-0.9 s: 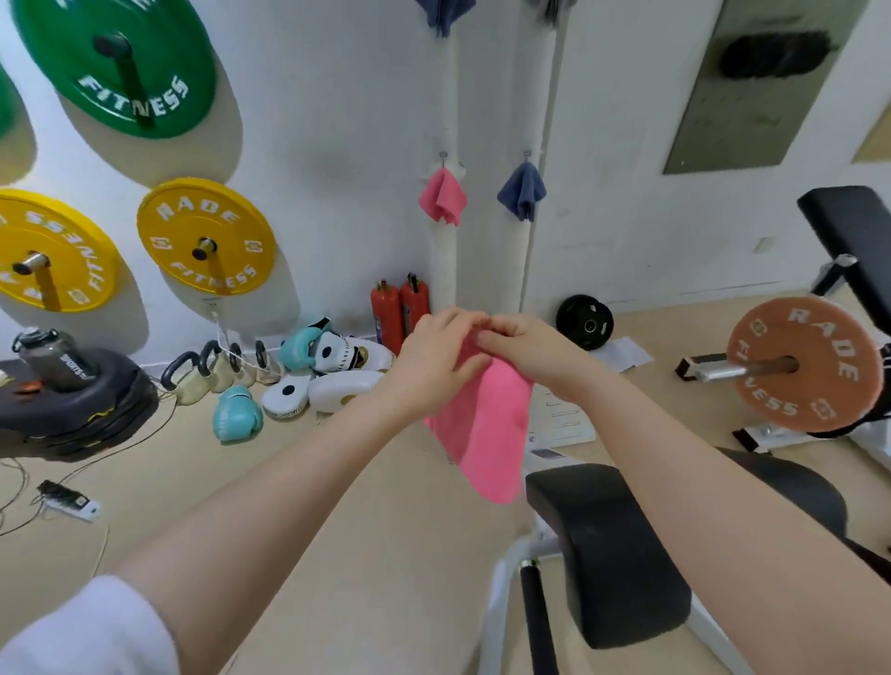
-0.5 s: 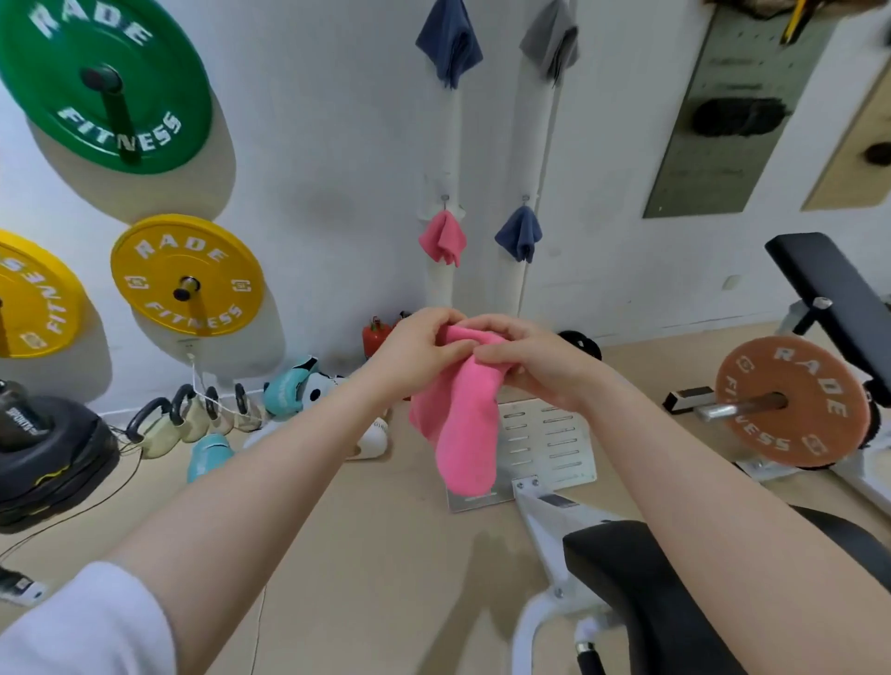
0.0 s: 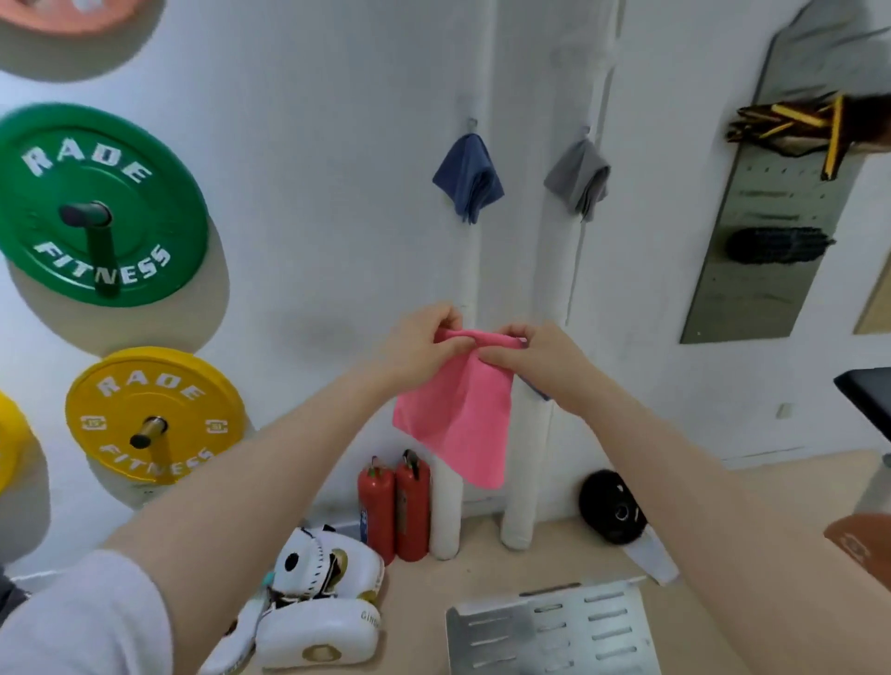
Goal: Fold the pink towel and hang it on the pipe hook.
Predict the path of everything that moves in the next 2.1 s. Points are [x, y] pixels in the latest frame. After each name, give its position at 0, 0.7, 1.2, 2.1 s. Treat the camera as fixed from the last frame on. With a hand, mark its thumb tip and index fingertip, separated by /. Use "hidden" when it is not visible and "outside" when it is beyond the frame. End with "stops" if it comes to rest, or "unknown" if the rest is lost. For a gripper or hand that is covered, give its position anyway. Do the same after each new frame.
pink towel: [464, 404] [439, 209] [463, 136] [487, 27]
left hand: [471, 337]/[459, 337] [437, 154]/[437, 168] [456, 82]/[459, 89] outside
right hand: [478, 351]/[480, 351] [437, 158]/[429, 159] [475, 95]/[469, 82] outside

